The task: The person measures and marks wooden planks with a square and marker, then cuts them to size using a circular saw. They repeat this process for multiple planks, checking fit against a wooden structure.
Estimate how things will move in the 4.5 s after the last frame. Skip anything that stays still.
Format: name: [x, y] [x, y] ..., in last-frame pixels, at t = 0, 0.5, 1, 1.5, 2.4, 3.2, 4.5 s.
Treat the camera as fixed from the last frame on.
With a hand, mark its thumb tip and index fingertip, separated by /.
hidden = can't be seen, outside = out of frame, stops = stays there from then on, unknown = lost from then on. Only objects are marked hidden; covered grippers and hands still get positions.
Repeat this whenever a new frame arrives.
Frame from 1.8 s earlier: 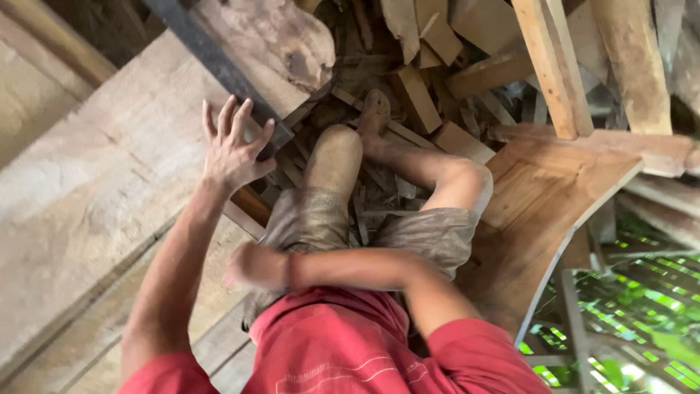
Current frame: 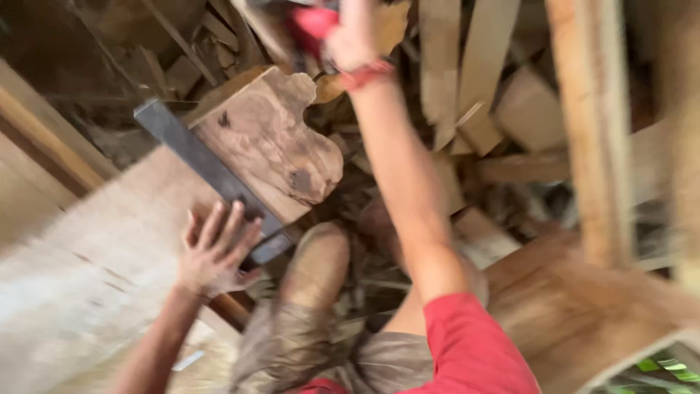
red circular saw: [301, 24] [489, 159] [365, 210] [356, 213] [345, 206] [337, 200] [314, 172]
dark metal try square: [213, 177] [220, 154] [210, 150] [217, 157] [201, 151] [193, 149] [190, 155]
left hand: [259, 269]/[259, 221] [260, 258]/[263, 205] [251, 251]/[255, 200] [250, 257]/[253, 205] [249, 258]/[252, 209] [249, 259]/[251, 211] [258, 262]/[256, 214]
right hand: outside [519, 199]/[531, 152] [378, 273]/[384, 248] [363, 275]/[366, 266] [348, 271]/[358, 251] [342, 264]/[353, 244] [316, 239]/[326, 214]

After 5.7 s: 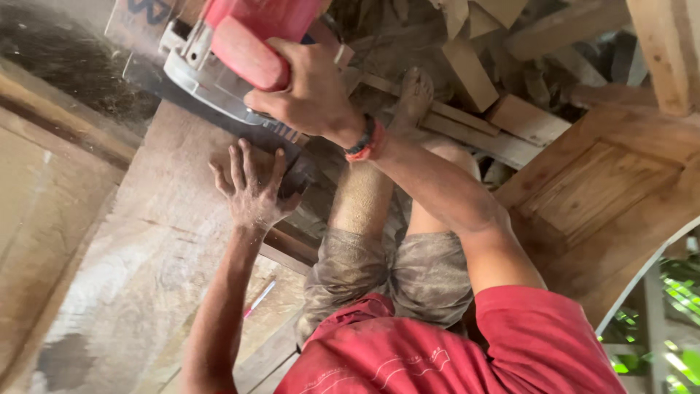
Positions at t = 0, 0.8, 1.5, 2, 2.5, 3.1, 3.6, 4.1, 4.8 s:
red circular saw: [235, 49] outside outside outside outside stops
dark metal try square: [224, 123] [201, 129] [189, 149] [182, 177] [209, 157] [240, 85] outside outside outside
long wooden plank: [142, 263] [142, 263] [142, 263] [142, 263] [142, 263] [142, 263] [142, 263] [129, 294] [232, 270]
left hand: [297, 197]/[281, 153] [287, 193]/[267, 157] [278, 202]/[257, 168] [285, 215]/[261, 186] [294, 206]/[275, 175] [294, 187]/[280, 155] [32, 220]/[33, 208] [150, 307]/[165, 310] [177, 344]/[189, 312]
right hand: [251, 99]/[263, 75] outside outside outside unknown

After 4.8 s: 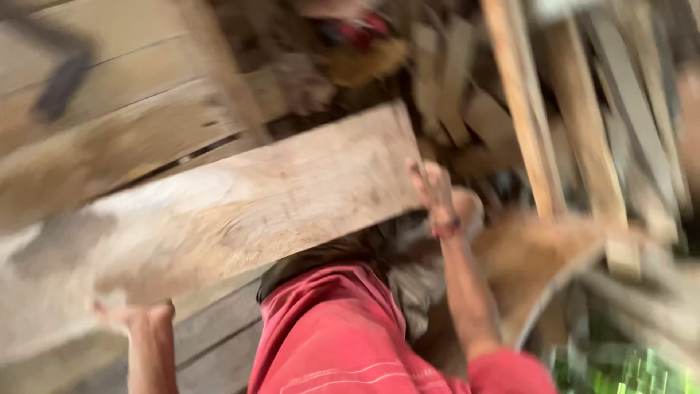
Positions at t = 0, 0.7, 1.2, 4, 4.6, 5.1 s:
long wooden plank: [208, 219] [271, 144] [320, 138] [308, 131] [313, 122] [295, 131]
pen with pink cap: [235, 240] [235, 240] [235, 240] [235, 240] [226, 273] [357, 176]
left hand: [79, 291]/[110, 267] [159, 203]/[177, 196] [229, 192]/[239, 189] [147, 261]/[94, 219] [172, 232]/[121, 216] [169, 166]/[152, 166]
right hand: [410, 165]/[419, 178] [500, 138]/[482, 136] [364, 156]/[360, 160] [412, 125]/[411, 124] [240, 263]/[238, 258] [340, 167]/[349, 161]

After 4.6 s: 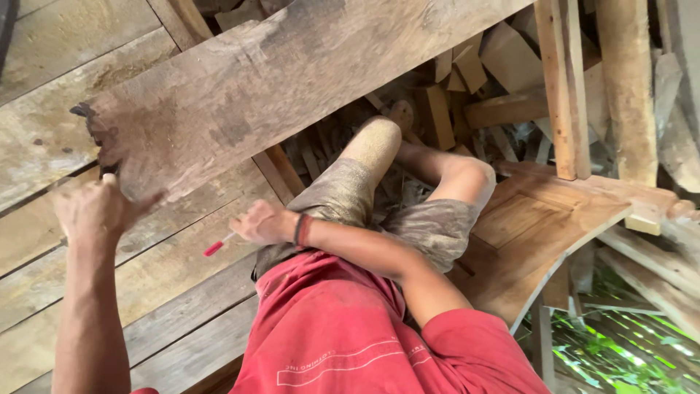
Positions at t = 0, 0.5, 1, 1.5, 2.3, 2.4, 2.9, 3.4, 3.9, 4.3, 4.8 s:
long wooden plank: [306, 66] [294, 74] [310, 60] [295, 42] [277, 39] stops
pen with pink cap: [222, 242] [368, 130] [408, 79] [265, 52] [234, 38] [231, 37] [234, 35] [234, 38] [265, 60] [287, 130] [287, 131]
left hand: [160, 199]/[102, 183] [148, 123]/[130, 123] [174, 134]/[113, 104] [254, 123]/[205, 86] [261, 127]/[213, 92] [259, 127]/[214, 92] [251, 125]/[210, 90] [249, 126]/[210, 92] [235, 126]/[207, 84] [236, 122]/[214, 89] [237, 120]/[216, 91]
right hand: [238, 228]/[236, 224] [340, 122]/[350, 114] [385, 75]/[390, 77] [254, 61]/[247, 57] [231, 57]/[226, 54] [230, 59]/[225, 56] [226, 56]/[217, 48] [223, 60]/[215, 52] [253, 81]/[249, 84] [280, 143]/[281, 143] [278, 142]/[280, 142]

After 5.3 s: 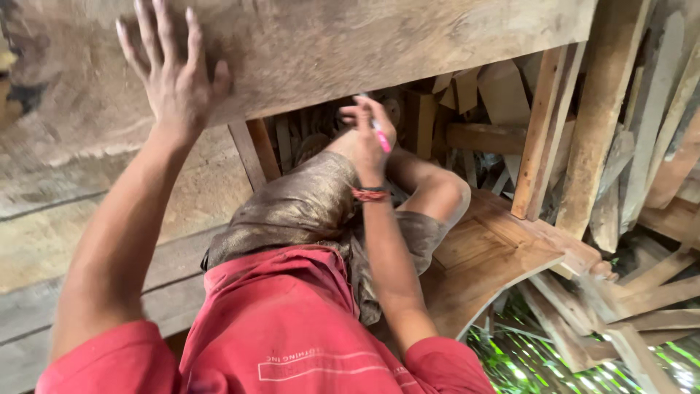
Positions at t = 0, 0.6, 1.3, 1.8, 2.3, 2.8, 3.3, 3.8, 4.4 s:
long wooden plank: [301, 49] [324, 33] [474, 71] outside outside outside outside outside outside
pen with pink cap: [376, 129] [404, 97] hidden hidden hidden [292, 197] [149, 192] [161, 189] [170, 199]
left hand: [210, 75]/[188, 21] [167, 100]/[121, 44] outside outside outside outside outside outside/[6, 88] outside
right hand: [362, 104]/[357, 96] [408, 44]/[387, 52] [492, 117]/[477, 74] outside unknown

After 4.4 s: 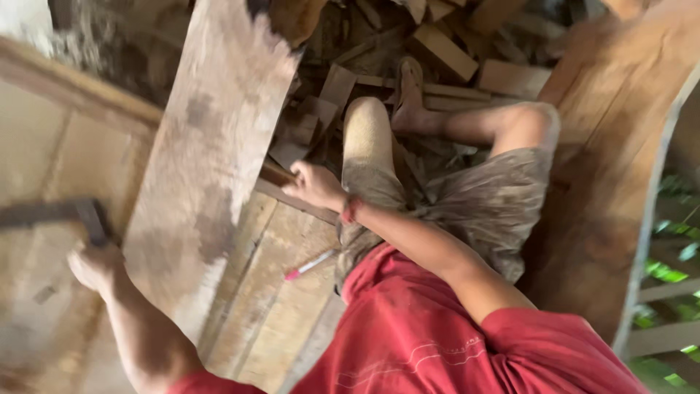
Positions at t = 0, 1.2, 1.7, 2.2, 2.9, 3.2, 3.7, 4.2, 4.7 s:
dark metal try square: [60, 212] [212, 146] [215, 143] [213, 146] [212, 149] [212, 147] [155, 227] [186, 159] [216, 190]
long wooden plank: [197, 186] [197, 186] [197, 186] [197, 186] [197, 186] [197, 186] [197, 186] [213, 164] [238, 169]
pen with pink cap: [312, 264] [312, 264] [312, 264] [310, 250] [281, 133] [307, 231] [311, 254] [314, 240] [314, 240]
left hand: [112, 228]/[94, 241] [274, 218]/[268, 180] [281, 218]/[272, 178] [279, 219]/[269, 181] [274, 220]/[264, 185] [275, 220]/[264, 186] [160, 286]/[156, 286] [143, 169]/[130, 163] [182, 200]/[169, 197]
right hand: [284, 187]/[293, 172] [277, 187]/[280, 181] [321, 248]/[321, 241] [317, 241]/[329, 241] [267, 137]/[262, 133] [317, 220]/[331, 221] [324, 241]/[325, 234] [279, 135]/[286, 133] outside

